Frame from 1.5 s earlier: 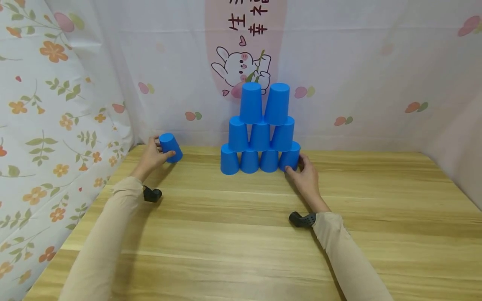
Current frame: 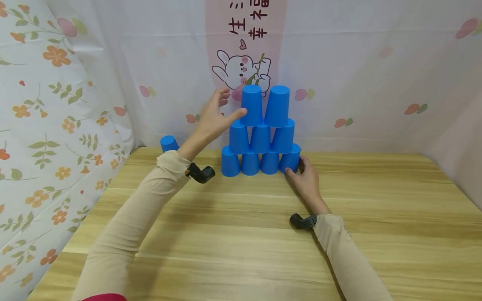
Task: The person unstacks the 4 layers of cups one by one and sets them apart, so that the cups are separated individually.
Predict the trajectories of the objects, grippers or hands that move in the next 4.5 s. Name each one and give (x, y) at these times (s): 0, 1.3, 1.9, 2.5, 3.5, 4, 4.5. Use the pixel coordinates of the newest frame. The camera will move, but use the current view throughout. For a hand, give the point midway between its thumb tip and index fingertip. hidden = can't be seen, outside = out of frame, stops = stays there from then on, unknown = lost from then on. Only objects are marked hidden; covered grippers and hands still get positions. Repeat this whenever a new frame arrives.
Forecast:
blue plastic cup: (252, 105) (252, 105) (246, 94) (177, 103) (149, 150) (155, 151) (155, 150)
left hand: (239, 99) (251, 99) (245, 89) (175, 97) (144, 145) (150, 148) (148, 129)

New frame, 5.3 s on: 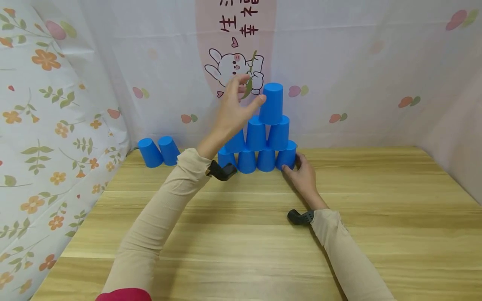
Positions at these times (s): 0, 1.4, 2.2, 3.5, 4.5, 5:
blue plastic cup: (271, 104) (196, 96) (192, 148) (182, 143) stops
blue plastic cup: (236, 141) (236, 141) (236, 141) (235, 134) (205, 124) (205, 136)
left hand: (258, 86) (197, 83) (191, 137) (226, 121) (201, 114) (200, 125)

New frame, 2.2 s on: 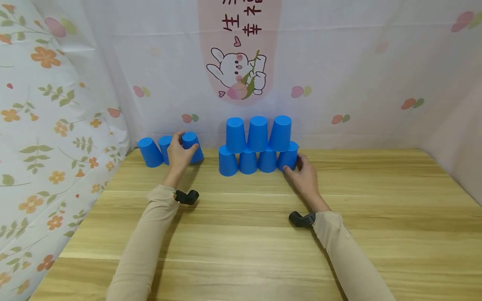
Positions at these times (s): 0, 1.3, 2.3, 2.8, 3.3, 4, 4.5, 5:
blue plastic cup: (193, 148) (182, 149) stops
blue plastic cup: (236, 135) (237, 134) (206, 124) (206, 136) (207, 138) (209, 142) (206, 148) (206, 148)
left hand: (192, 137) (228, 121) (202, 113) (202, 125) (206, 127) (209, 132) (206, 137) (206, 136)

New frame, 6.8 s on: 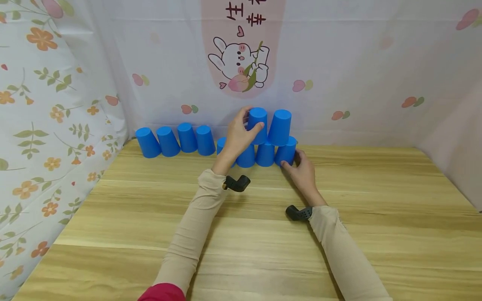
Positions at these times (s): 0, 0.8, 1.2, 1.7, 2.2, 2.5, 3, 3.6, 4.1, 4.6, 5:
blue plastic cup: (258, 125) (217, 105) (180, 117) (146, 143) (142, 153) (145, 154) (147, 153) (150, 146) stops
left hand: (259, 114) (218, 95) (180, 106) (144, 131) (138, 142) (138, 144) (139, 141) (175, 117) (263, 122) (283, 120) (282, 120)

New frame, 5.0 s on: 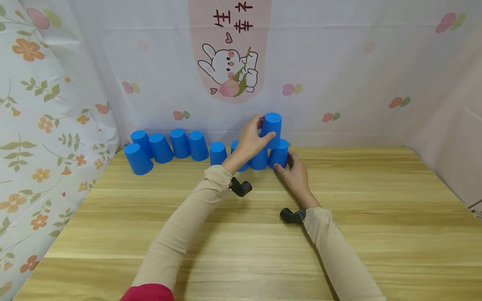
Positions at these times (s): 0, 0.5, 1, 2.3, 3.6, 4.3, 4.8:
blue plastic cup: (270, 130) (246, 116) (171, 129) (162, 156) stops
blue plastic cup: (218, 154) (218, 154) (218, 154) (218, 154) (221, 156) (183, 148) (186, 156)
left hand: (272, 123) (244, 111) (169, 123) (158, 149) (221, 150) (177, 140) (183, 147)

